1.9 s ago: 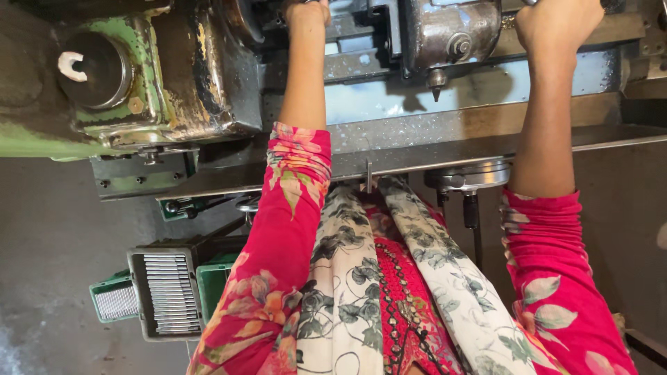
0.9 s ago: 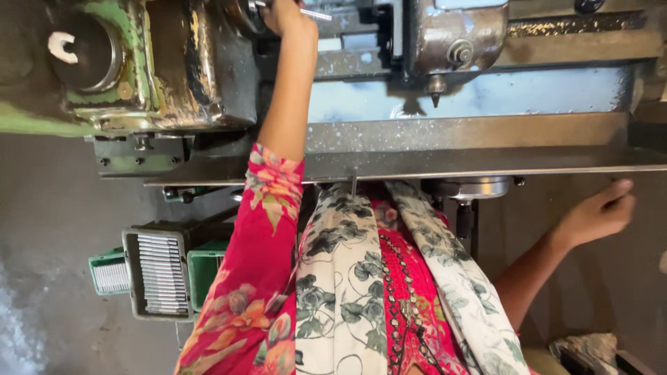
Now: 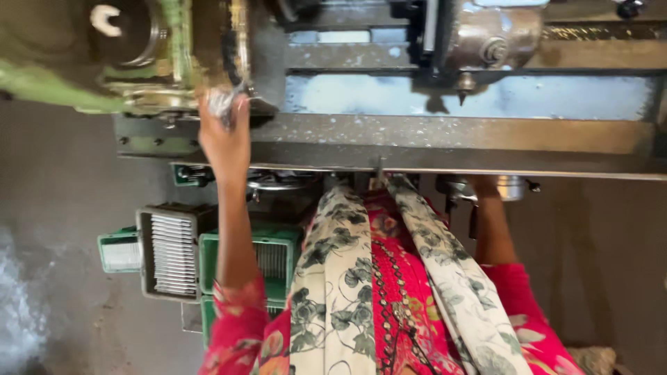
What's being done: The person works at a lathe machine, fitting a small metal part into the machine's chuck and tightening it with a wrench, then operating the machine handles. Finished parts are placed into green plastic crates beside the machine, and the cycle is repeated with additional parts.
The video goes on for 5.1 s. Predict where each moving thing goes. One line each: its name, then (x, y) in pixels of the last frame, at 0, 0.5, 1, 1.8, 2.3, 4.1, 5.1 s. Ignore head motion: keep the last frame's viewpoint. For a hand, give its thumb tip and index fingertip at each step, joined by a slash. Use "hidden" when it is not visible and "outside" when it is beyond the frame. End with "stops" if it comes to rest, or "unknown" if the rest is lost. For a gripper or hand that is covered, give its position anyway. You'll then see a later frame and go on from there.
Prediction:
round metal clamp collar: (220, 102) (227, 225) (278, 207) (291, 242) (283, 242) (272, 233) (458, 234)
small metal wrench: hidden hidden (306, 191) (319, 217) (308, 222) (281, 232) (478, 237)
steel rod: (227, 115) (228, 228) (279, 210) (291, 244) (285, 245) (302, 256) hidden
left hand: (243, 100)/(227, 97) (239, 209)/(242, 217) (296, 192)/(289, 211) (303, 225)/(291, 240) (291, 227)/(291, 243) (265, 213)/(281, 225) unknown
right hand: (459, 141)/(466, 131) (395, 166)/(394, 155) (314, 188)/(303, 195) (319, 208)/(325, 222) (309, 210)/(309, 224) (274, 242)/(279, 232) (467, 231)/(474, 228)

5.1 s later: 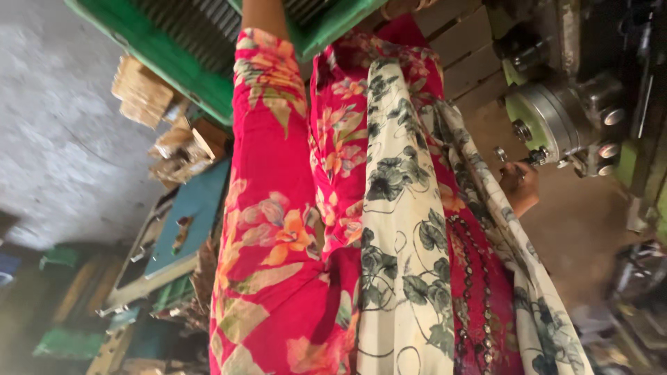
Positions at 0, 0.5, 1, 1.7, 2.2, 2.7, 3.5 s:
round metal clamp collar: (500, 153) (511, 119) (496, 104) outside (563, 50) (543, 101) outside
small metal wrench: (515, 170) (527, 134) (514, 117) (580, 30) (560, 93) (518, 111) outside
steel rod: hidden hidden hidden (510, 1) (538, 67) (555, 118) (587, 52)
right hand: (515, 160)/(519, 162) (522, 132)/(528, 129) (508, 114)/(517, 111) (576, 30)/(571, 28) (561, 94)/(562, 86) (541, 95)/(517, 117) (649, 93)/outside

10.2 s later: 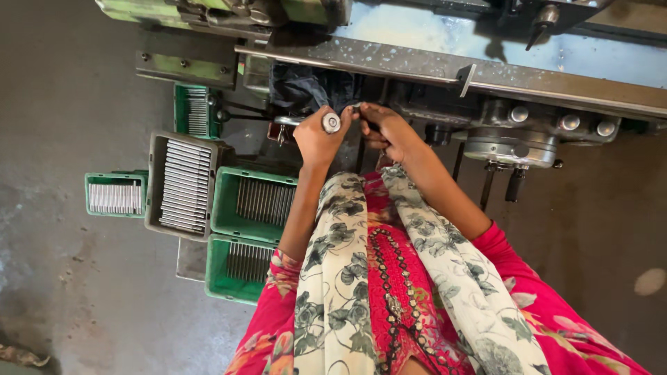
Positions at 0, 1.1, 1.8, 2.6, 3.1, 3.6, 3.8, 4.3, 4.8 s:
round metal clamp collar: (330, 123) (328, 153) (323, 147) (480, 195) (454, 177) (440, 168) (438, 168) (369, 168) (339, 146)
small metal wrench: (355, 108) (355, 139) (337, 148) (497, 196) (470, 173) (457, 163) (455, 164) (385, 165) (361, 148)
steel rod: (330, 126) (328, 155) (332, 180) hidden hidden hidden hidden hidden hidden
steel rod: hidden hidden hidden hidden hidden hidden hidden (277, 200) (340, 157)
left hand: (348, 107)/(332, 123) (342, 137)/(328, 150) (316, 138)/(326, 138) unknown
right hand: (365, 105)/(358, 117) (353, 132)/(352, 145) (324, 151)/(335, 141) (492, 195)/(500, 193) (472, 179)/(472, 176) (453, 165)/(457, 159) (449, 165)/(453, 161) (383, 163)/(385, 161) (358, 149)/(362, 144)

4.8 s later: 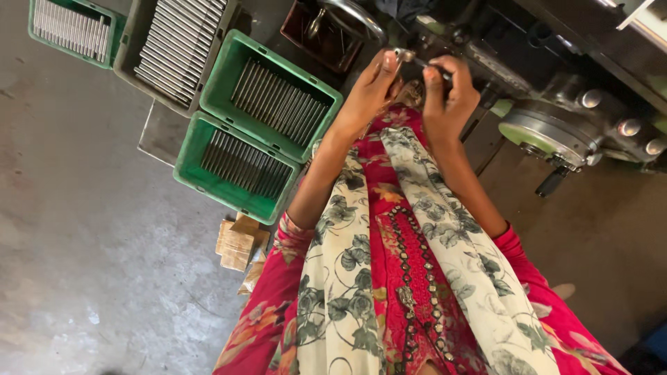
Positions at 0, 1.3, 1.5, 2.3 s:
round metal clamp collar: (403, 55) (418, 49) (414, 41) outside
small metal wrench: (431, 68) (438, 74) (450, 61) (556, 3)
steel rod: (396, 71) (411, 63) (397, 96) outside
left hand: (392, 55)/(408, 63) (421, 57)/(424, 47) (428, 40)/(429, 44) outside
right hand: (429, 67)/(434, 64) (476, 79)/(459, 92) (457, 73)/(465, 61) (546, 19)/(573, 1)

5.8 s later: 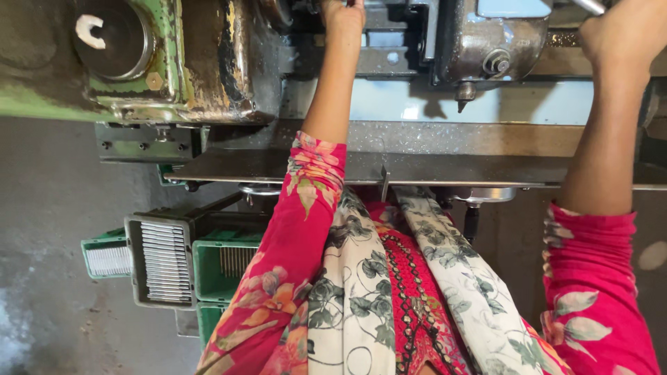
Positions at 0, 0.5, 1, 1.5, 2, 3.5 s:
round metal clamp collar: hidden hidden hidden outside outside (269, 212)
steel rod: hidden outside outside outside outside (270, 215)
lathe tailstock lever: (591, 5) (566, 11) (568, 12) (548, 0) outside hidden
right hand: (606, 24)/(608, 19) (590, 30)/(592, 26) (585, 27)/(594, 22) (575, 31)/(582, 29) (597, 24)/(602, 13) (305, 191)/(299, 205)

